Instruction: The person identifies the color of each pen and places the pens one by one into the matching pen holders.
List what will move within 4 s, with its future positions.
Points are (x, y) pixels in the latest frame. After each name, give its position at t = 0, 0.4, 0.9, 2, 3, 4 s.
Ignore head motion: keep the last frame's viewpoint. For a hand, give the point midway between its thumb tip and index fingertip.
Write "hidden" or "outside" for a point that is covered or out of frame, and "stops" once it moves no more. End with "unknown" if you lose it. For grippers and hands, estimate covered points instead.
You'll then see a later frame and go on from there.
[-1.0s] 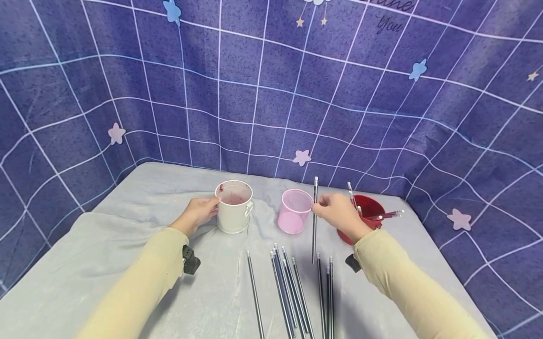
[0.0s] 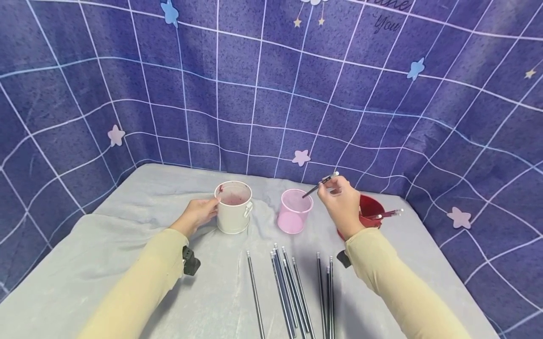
dark pencil with white eraser: (320, 185) (316, 190) (310, 204) (301, 210) stops
right hand: (318, 185) (314, 191) (308, 203) (318, 215) (330, 270) (320, 280)

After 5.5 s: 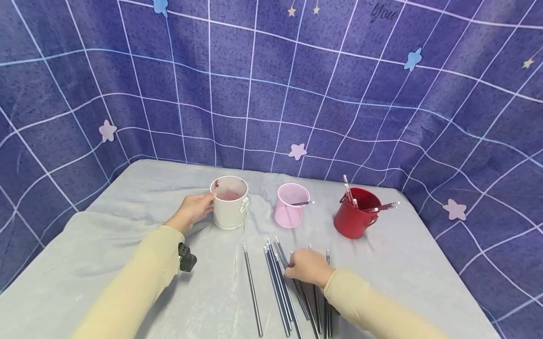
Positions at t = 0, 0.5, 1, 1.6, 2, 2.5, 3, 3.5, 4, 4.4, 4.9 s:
dark pencil with white eraser: (291, 278) (292, 266) (287, 246) (288, 221) (294, 201) (311, 181) (311, 187) (311, 193) (303, 199) (299, 202) (298, 205)
right hand: (288, 272) (284, 260) (281, 246) (283, 225) (289, 205) (304, 185) (305, 190) (304, 195) (301, 198) (302, 199) (306, 200)

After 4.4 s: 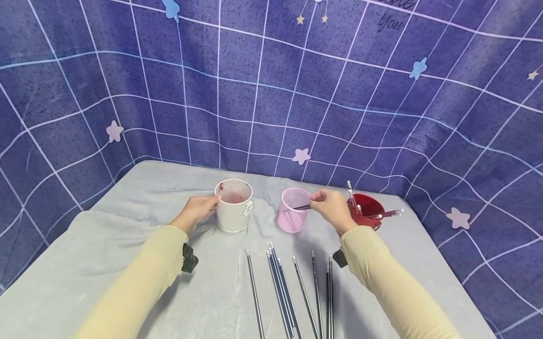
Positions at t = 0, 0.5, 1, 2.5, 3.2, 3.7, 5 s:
dark pencil with white eraser: (282, 285) (282, 285) (282, 285) (281, 284) (285, 279) (293, 265) (300, 207)
right hand: (306, 203) (311, 204) (299, 224) (279, 280) (278, 273) (277, 257) (291, 206)

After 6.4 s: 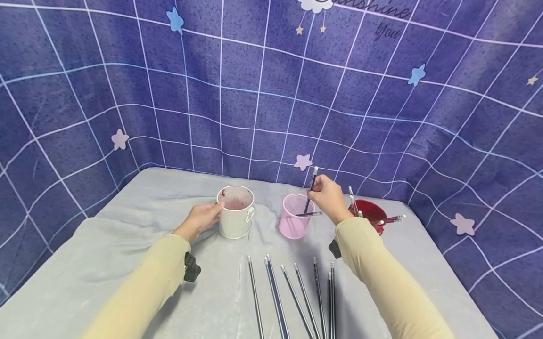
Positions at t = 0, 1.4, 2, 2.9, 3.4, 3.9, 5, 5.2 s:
dark pencil with white eraser: (311, 192) (316, 207) (308, 210) stops
dark pencil with white eraser: (278, 297) (278, 297) (278, 297) (278, 297) (278, 297) (276, 297) (276, 284) (275, 283)
right hand: (305, 190) (316, 203) (319, 203) (292, 264) (276, 285) (275, 294) (270, 284) (270, 279)

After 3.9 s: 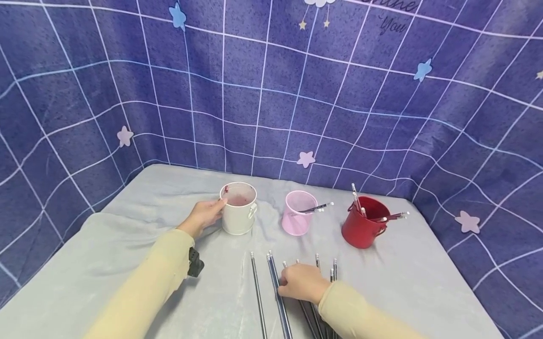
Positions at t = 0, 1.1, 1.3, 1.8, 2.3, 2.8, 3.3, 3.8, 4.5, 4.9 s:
dark pencil with white eraser: (281, 295) (281, 282) (279, 281) (280, 272) (280, 250) (288, 232) (292, 192) (307, 177) (304, 192) (303, 199)
right hand: (279, 292) (274, 282) (275, 277) (275, 271) (275, 252) (279, 231) (286, 195) (302, 181) (299, 194) (299, 201)

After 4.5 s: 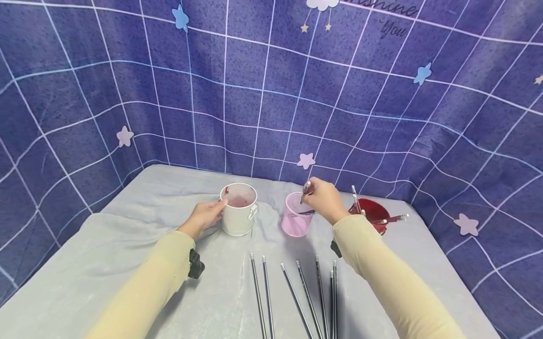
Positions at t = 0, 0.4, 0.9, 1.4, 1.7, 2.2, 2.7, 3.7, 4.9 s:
dark pencil with white eraser: (305, 193) (304, 200) (313, 203) (314, 209) stops
dark pencil with white eraser: (297, 302) (297, 302) (297, 302) (297, 302) (297, 302) (297, 302) (297, 302) (301, 302) (302, 287)
right hand: (300, 196) (299, 202) (307, 202) (319, 200) (322, 204) (293, 246) (287, 283) (292, 300) (288, 278)

